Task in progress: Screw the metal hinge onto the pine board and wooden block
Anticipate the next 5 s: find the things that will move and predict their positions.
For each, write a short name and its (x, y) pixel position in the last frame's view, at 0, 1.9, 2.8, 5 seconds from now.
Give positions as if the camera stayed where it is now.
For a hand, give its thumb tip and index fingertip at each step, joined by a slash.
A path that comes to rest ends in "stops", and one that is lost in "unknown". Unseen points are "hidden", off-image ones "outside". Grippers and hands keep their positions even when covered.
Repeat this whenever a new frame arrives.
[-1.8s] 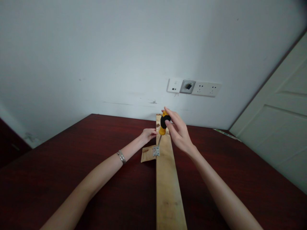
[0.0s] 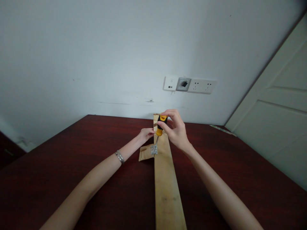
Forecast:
right hand: (160, 123)/(161, 116) (159, 126)/(163, 113) (159, 127)/(159, 113) (164, 131)/(167, 115)

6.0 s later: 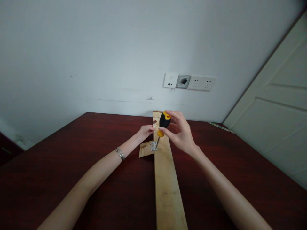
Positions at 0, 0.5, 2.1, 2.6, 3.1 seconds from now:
right hand: (162, 129)/(165, 112) (162, 128)/(161, 115) (164, 126)/(160, 116) (161, 129)/(161, 118) (161, 129)/(159, 113)

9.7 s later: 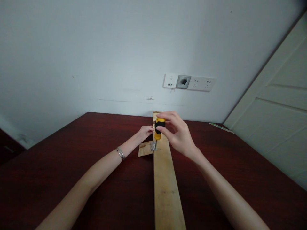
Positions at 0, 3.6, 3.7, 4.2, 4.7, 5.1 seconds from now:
yellow and black screwdriver: (158, 135) (181, 132) (180, 135) (178, 142) (178, 143) (179, 146)
right hand: (160, 127)/(156, 118) (176, 119)/(179, 115) (175, 124)/(177, 120) (173, 132)/(175, 129) (173, 133)/(175, 130) (172, 133)/(176, 127)

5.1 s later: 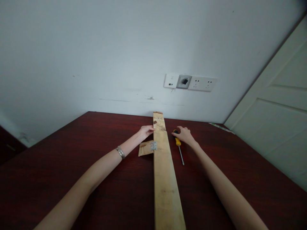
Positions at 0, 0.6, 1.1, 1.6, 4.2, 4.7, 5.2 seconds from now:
small hinged wooden block: (146, 148) (146, 148) (146, 148) (146, 148) (147, 137) (166, 134) (164, 141)
long pine board: (164, 166) (164, 167) (164, 166) (164, 166) (165, 158) stops
left hand: (155, 130)/(155, 126) (155, 129)/(155, 125) (155, 129)/(156, 126) (155, 129)/(156, 125) (142, 145)/(145, 138) (165, 144)/(173, 132) (172, 141)/(173, 133)
right hand: (172, 133)/(177, 127) (157, 147)/(161, 125) (156, 147)/(161, 127) unknown

